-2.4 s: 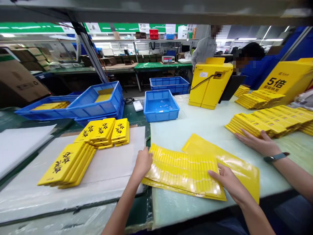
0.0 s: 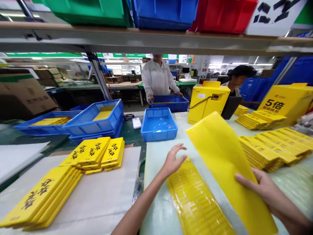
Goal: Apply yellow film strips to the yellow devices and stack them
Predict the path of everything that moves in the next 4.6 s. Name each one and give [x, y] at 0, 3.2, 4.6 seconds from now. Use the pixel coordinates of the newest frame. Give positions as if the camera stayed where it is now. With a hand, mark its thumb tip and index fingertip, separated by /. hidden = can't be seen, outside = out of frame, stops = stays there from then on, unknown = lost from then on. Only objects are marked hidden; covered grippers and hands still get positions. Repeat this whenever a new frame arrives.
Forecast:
sheet of yellow film strips: [198, 202] [197, 182] [189, 226]
plain yellow backing sheet: [229, 166] [172, 125] [172, 125]
left hand: [186, 156]/[187, 152] [150, 170]/[142, 162] [170, 184]/[162, 174]
right hand: [234, 175]/[229, 173] [208, 170]/[212, 157] [191, 185]/[195, 162]

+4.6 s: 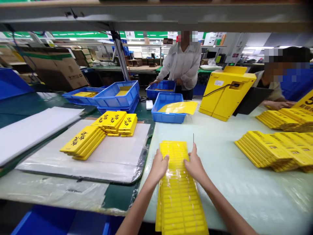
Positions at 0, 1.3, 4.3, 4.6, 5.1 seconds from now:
sheet of yellow film strips: [178, 188] [205, 171] [208, 153] stops
stack of yellow devices: [128, 124] [128, 124] [173, 162] [181, 164] [179, 162]
yellow film strip: [194, 138] [231, 133] hidden [185, 129] [183, 133]
left hand: [168, 155]/[163, 148] [193, 165]/[196, 153] [178, 171]/[172, 151] [189, 184]/[180, 156] [133, 135]/[124, 131]
right hand: [186, 161]/[195, 145] [227, 156]/[226, 140] unknown

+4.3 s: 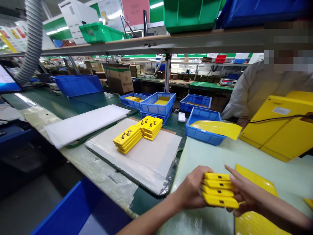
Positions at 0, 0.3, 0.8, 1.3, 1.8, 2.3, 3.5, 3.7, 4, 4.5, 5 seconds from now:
stack of yellow devices: [219, 190] [226, 196] [224, 193] [224, 192] [223, 192] [223, 191] [223, 182] [225, 182] [227, 180] stops
yellow film strip: hidden [234, 154] [228, 158] [225, 155] [225, 155] [224, 154] [241, 152] [241, 153] [241, 157] [251, 156] [226, 161]
left hand: [220, 203]/[213, 174] [233, 229]/[218, 184] [168, 142]/[160, 136] [152, 131]/[145, 129] [155, 134]/[142, 129] [156, 130]/[151, 126] [241, 166]/[238, 159] [235, 159]/[231, 161] [225, 178]/[215, 156] [240, 208]/[214, 156] [239, 210]/[215, 156]

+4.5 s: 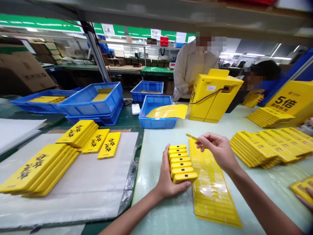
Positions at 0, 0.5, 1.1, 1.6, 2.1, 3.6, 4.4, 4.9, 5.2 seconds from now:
yellow film strip: [193, 137] [177, 148] [177, 148] [177, 147] hidden hidden hidden hidden hidden
left hand: [192, 187]/[168, 146] [192, 188]/[169, 146] [192, 187]/[170, 146] [190, 183]/[170, 146] [190, 179]/[170, 144] [191, 184]/[169, 146] [193, 186]/[168, 146] stops
right hand: [197, 143]/[195, 143] [181, 145]/[186, 148] [179, 144]/[184, 149] [181, 142]/[187, 146] [209, 145]/[209, 145] unknown

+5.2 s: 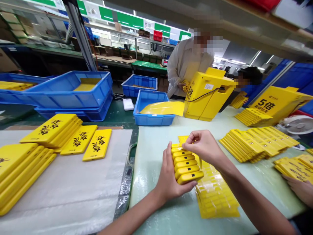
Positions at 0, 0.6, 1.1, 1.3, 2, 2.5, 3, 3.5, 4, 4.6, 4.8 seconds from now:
yellow film strip: [178, 148] [195, 140] [183, 148] [180, 149] [180, 149] [180, 150] [180, 149] hidden hidden hidden hidden
right hand: [185, 146]/[188, 147] [194, 135]/[196, 136] [189, 146]/[195, 146] [187, 149]/[190, 149] [186, 148]/[188, 149] [186, 147]/[187, 147] [186, 149]/[187, 145] [202, 135]/[202, 136] [196, 139]/[198, 137] [228, 155]/[227, 139] [233, 153]/[233, 140]

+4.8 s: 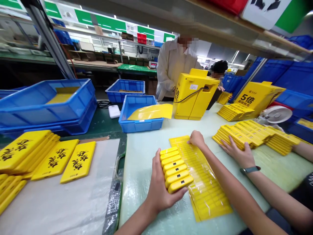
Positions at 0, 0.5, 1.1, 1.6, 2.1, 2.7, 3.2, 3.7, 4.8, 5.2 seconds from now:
yellow film strip: hidden [182, 142] [170, 161] [169, 162] [170, 161] hidden hidden hidden hidden hidden
yellow film strip: hidden hidden [199, 182] [195, 183] [195, 179] [190, 148] [174, 166] [174, 166] hidden hidden
right hand: [223, 150]/[222, 137] [191, 131]/[193, 138] [176, 162]/[183, 162] [176, 163]/[181, 163] [178, 162]/[181, 162] [196, 146]/[196, 144] [178, 168]/[180, 161] [177, 167]/[177, 148] [187, 143]/[188, 140] [188, 143]/[188, 140]

